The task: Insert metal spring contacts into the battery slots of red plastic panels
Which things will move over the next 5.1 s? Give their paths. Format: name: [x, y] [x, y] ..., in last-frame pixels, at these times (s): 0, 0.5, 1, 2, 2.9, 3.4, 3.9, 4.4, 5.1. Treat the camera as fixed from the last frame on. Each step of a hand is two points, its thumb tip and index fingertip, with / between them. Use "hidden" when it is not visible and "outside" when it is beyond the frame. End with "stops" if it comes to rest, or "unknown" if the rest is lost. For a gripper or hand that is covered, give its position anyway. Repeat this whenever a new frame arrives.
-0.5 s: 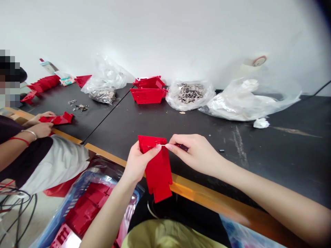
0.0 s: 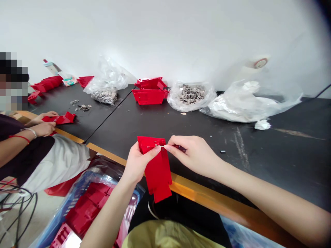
red plastic panel: [156, 168] [155, 168] [152, 170] [151, 177] [156, 175] [155, 171] [155, 156] [159, 152] [153, 145]
small red and blue screwdriver: [177, 147] [174, 146] [172, 147] [167, 149] [183, 136] [178, 139] [185, 133] [183, 133] [183, 130]
left hand: [160, 146]/[155, 144] [158, 144]/[153, 144] [155, 143]/[151, 144] [153, 146]/[150, 149] [153, 141]/[150, 147] [150, 140]/[148, 145] [148, 128]/[151, 133] [161, 129]/[157, 129] [154, 118]/[151, 123]
right hand: [165, 146]/[172, 153] [163, 145]/[171, 152] [161, 146]/[169, 152] [159, 148]/[167, 155] [178, 135]/[179, 141] [172, 140]/[173, 145] [180, 133]/[180, 138] [179, 132]/[178, 137] [178, 129]/[177, 135]

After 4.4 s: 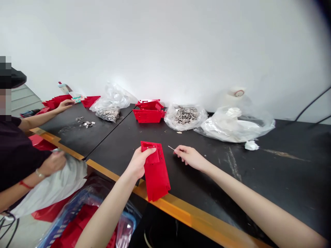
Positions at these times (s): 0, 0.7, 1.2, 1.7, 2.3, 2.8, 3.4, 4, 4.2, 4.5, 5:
red plastic panel: [156, 171] [151, 164] [154, 152] [155, 152] [154, 153] [154, 153] [155, 156] [149, 145] [146, 107] [146, 100] [147, 105]
small red and blue screwdriver: [179, 152] [179, 149] [168, 134] [164, 135] [168, 136] [167, 137] [167, 139] [181, 145] [186, 147] stops
left hand: [158, 148]/[154, 148] [151, 138]/[149, 142] [153, 132]/[154, 133] [156, 135]/[155, 133] [155, 133]/[155, 134] [155, 134]/[154, 134] [155, 134]/[154, 137] [137, 128]/[141, 131] [136, 129]/[140, 128] [156, 142]/[155, 134] [155, 141]/[155, 138]
right hand: [175, 151]/[175, 156] [174, 148]/[174, 153] [161, 132]/[164, 137] [159, 135]/[161, 139] [161, 136]/[163, 140] [160, 136]/[164, 141] [163, 138]/[167, 143] [154, 140]/[156, 146] [156, 105]/[156, 107] [151, 95]/[152, 93] [154, 99]/[155, 94]

